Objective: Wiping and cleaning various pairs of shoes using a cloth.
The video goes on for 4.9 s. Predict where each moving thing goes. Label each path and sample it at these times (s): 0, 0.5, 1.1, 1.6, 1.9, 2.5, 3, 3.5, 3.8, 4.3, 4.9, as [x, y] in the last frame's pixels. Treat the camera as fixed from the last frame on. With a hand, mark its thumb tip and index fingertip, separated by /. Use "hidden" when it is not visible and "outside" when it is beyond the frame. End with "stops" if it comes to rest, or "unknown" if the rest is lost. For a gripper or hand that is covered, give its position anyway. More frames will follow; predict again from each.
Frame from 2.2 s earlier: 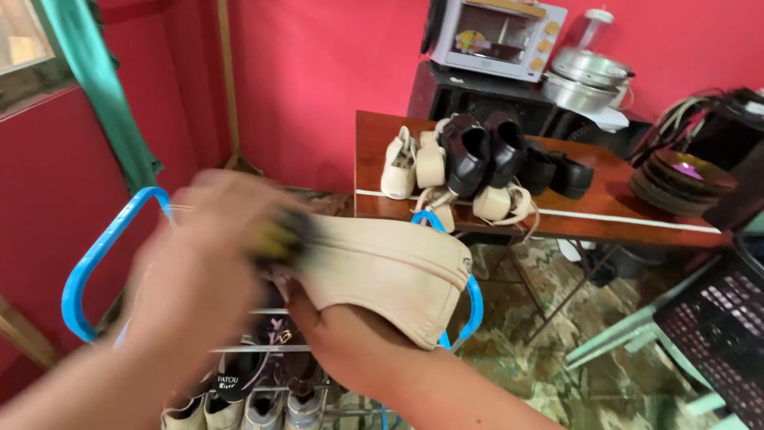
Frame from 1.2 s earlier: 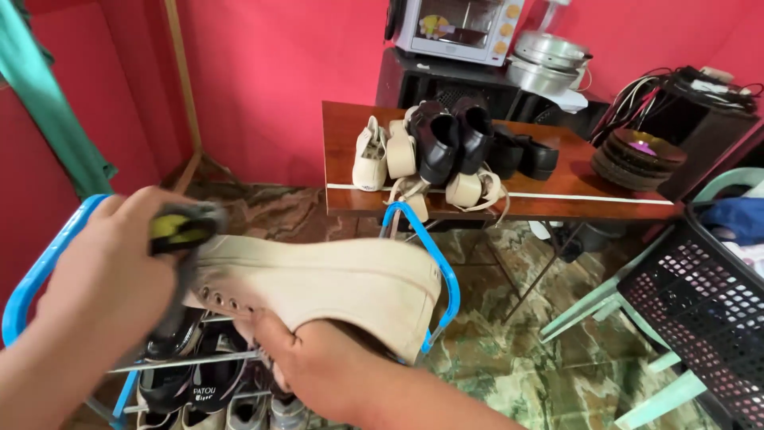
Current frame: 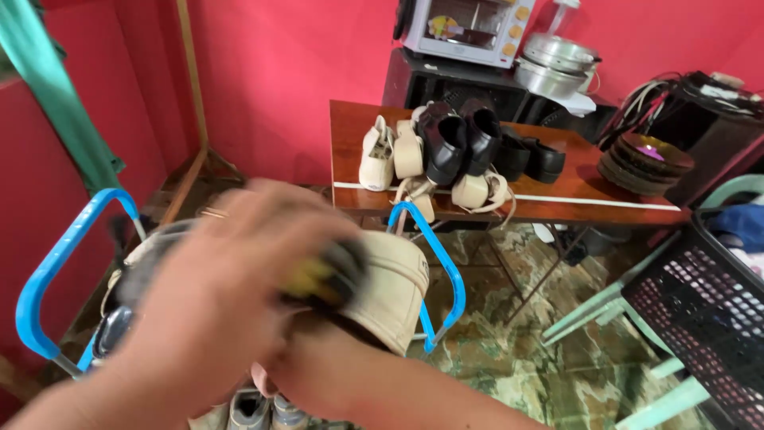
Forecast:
cream laceless canvas sneaker: [376, 287] [347, 265] [280, 252] [263, 250] [277, 248] [272, 248] [284, 234] [298, 210] [290, 206] [276, 211] [253, 249]
dark grey and yellow cloth: [320, 277] [291, 246] [127, 237] [177, 209] [153, 203] [209, 219] [213, 214] [252, 222] [156, 166] [131, 163] [215, 230]
left hand: [264, 292]/[316, 221] [241, 269]/[296, 202] [112, 261]/[132, 196] [161, 243]/[179, 184] [177, 234]/[194, 175] [205, 252]/[211, 204] [224, 242]/[208, 195] [230, 265]/[241, 207] [166, 196]/[164, 155] [162, 207]/[172, 155] [189, 252]/[199, 201]
right hand: [233, 336]/[241, 356] [247, 309]/[247, 338] [247, 251]/[230, 315] [325, 190]/[235, 217] [357, 193]/[267, 214] [359, 183]/[266, 207] [384, 180]/[305, 185] [394, 175]/[324, 163] [374, 187]/[328, 166] [343, 188]/[296, 180] [283, 202]/[229, 209]

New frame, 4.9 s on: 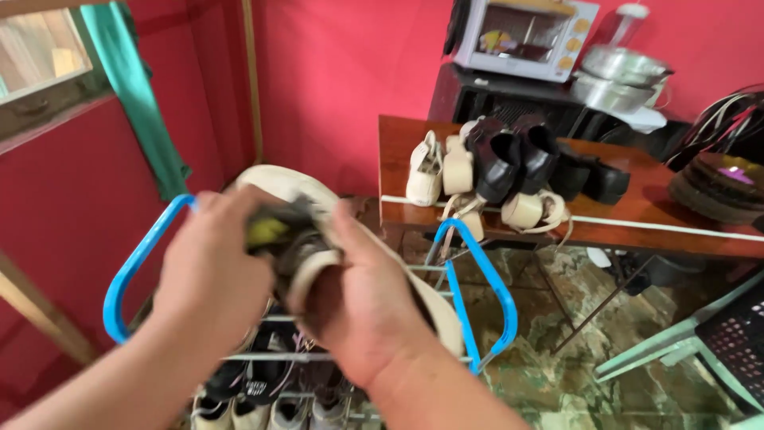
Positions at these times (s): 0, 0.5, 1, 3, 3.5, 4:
cream laceless canvas sneaker: [316, 251] [393, 284] [398, 302] hidden [342, 284] [344, 287]
dark grey and yellow cloth: [281, 229] [344, 258] [405, 250] [308, 252] [274, 307] [228, 348]
left hand: [256, 249]/[268, 200] [282, 274]/[334, 230] [349, 278]/[393, 214] [290, 289]/[335, 230] [243, 313]/[282, 255] [189, 363]/[245, 302]
right hand: [348, 207]/[296, 210] [282, 306]/[281, 322] [273, 338]/[266, 334] unknown

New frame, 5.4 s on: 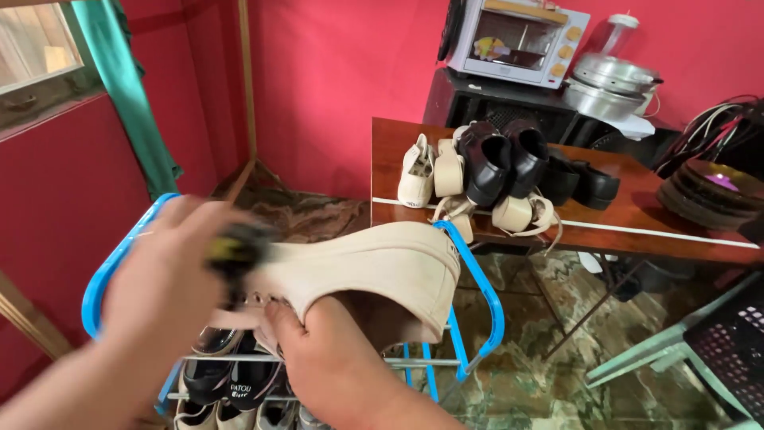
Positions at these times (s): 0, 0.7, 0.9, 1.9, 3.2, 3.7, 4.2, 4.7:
cream laceless canvas sneaker: [320, 272] [325, 266] [316, 261] [300, 238] [323, 261] [332, 241] [322, 209] [327, 187]
dark grey and yellow cloth: [239, 253] [263, 228] [224, 244] [213, 188] [230, 152] [226, 130] [217, 91] [273, 151]
left hand: [218, 286]/[258, 226] [264, 298]/[250, 204] [210, 269]/[230, 214] [202, 228]/[232, 169] [231, 173]/[275, 119] [225, 161]/[268, 103] [212, 124]/[267, 69] [222, 143]/[270, 99]
right hand: [270, 308]/[258, 296] [290, 272]/[279, 283] [293, 270]/[276, 286] [397, 174]/[276, 194] [427, 208]/[369, 197] [441, 199]/[376, 194] [403, 199]/[342, 179] [376, 158]/[323, 157]

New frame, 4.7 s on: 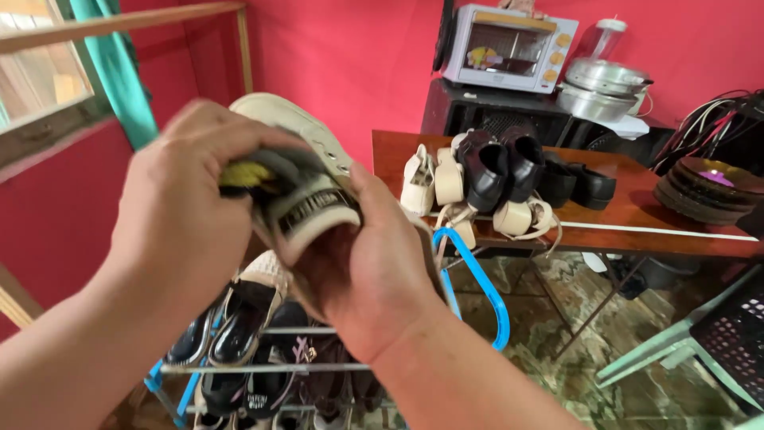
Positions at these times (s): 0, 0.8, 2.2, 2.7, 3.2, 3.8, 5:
cream laceless canvas sneaker: [316, 203] [422, 268] [375, 270] [360, 282] [306, 278] [330, 258] [384, 149]
dark grey and yellow cloth: [263, 173] [364, 263] [355, 197] [269, 252] [198, 217] [282, 206] [317, 262]
left hand: [214, 169]/[257, 125] [285, 303]/[346, 239] [314, 237]/[365, 178] [244, 297]/[280, 233] [185, 258]/[199, 200] [265, 242]/[288, 172] [305, 290]/[315, 232]
right hand: [361, 172]/[311, 175] [285, 325]/[300, 322] [353, 352]/[355, 347] [336, 353]/[331, 350] [368, 218]/[323, 242] [420, 202]/[380, 204] [443, 163]/[432, 140]

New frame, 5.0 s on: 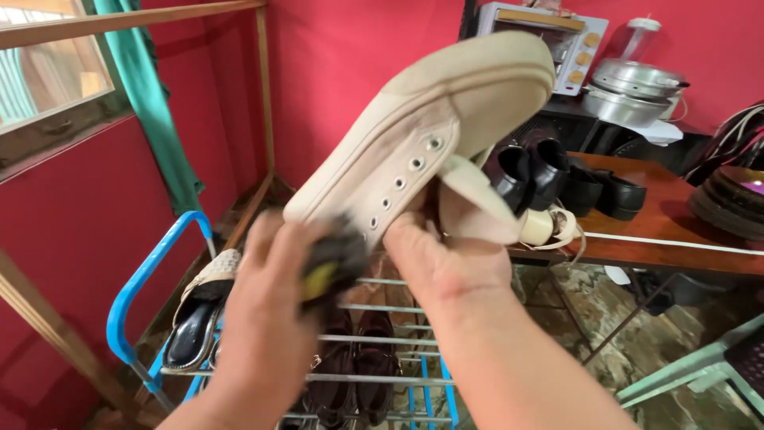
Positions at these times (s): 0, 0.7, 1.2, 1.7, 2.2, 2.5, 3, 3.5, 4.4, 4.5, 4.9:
cream laceless canvas sneaker: [406, 149] [409, 149] [325, 179] [298, 121] [273, 167] [296, 189] [339, 207] [368, 257] [349, 306] [345, 326] [341, 353]
dark grey and yellow cloth: [332, 269] [288, 297] [277, 256] [219, 213] [120, 176] [229, 286] [198, 223] [266, 252] [265, 298] [304, 264] [252, 352]
left hand: [317, 297]/[330, 237] [293, 274]/[280, 251] [285, 224]/[281, 204] [202, 181]/[217, 149] [185, 154]/[197, 144] [202, 221]/[199, 200] [216, 191]/[203, 174] [258, 252]/[274, 217] [258, 311]/[274, 266] [286, 292]/[302, 239] [248, 364]/[264, 328]
right hand: [470, 166]/[458, 141] [470, 152]/[456, 135] [390, 154]/[367, 143] [295, 189]/[310, 99] [361, 126]/[297, 124] [350, 151]/[314, 159] [339, 174]/[309, 197] [285, 301]/[280, 324] [301, 384]/[312, 373] [297, 397]/[300, 391] [313, 379]/[311, 391]

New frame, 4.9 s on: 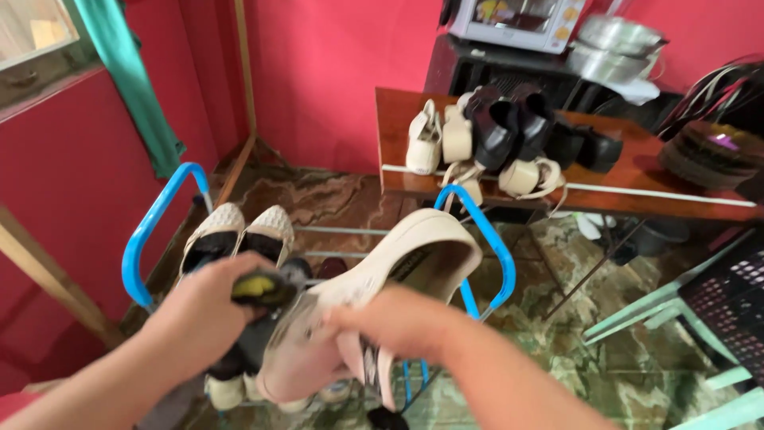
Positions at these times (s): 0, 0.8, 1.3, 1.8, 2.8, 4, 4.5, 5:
cream laceless canvas sneaker: [352, 299] [323, 366] [383, 273] [373, 266] [386, 257] [403, 309] [354, 308] [364, 302]
dark grey and yellow cloth: [269, 299] [371, 251] [373, 226] [360, 210] [346, 210] [335, 183] [327, 187] [326, 234]
left hand: [266, 309]/[278, 277] [341, 275]/[359, 232] [339, 241]/[364, 202] [351, 235]/[383, 204] [350, 216]/[369, 181] [333, 202]/[341, 161] [307, 217]/[310, 169] [289, 248]/[308, 196]
right hand: [328, 322]/[325, 334] [319, 350]/[310, 344] [409, 230]/[375, 231] [432, 230]/[368, 224] [441, 193]/[366, 203] [391, 275]/[388, 272] [355, 299]/[340, 244] [358, 266]/[325, 219]

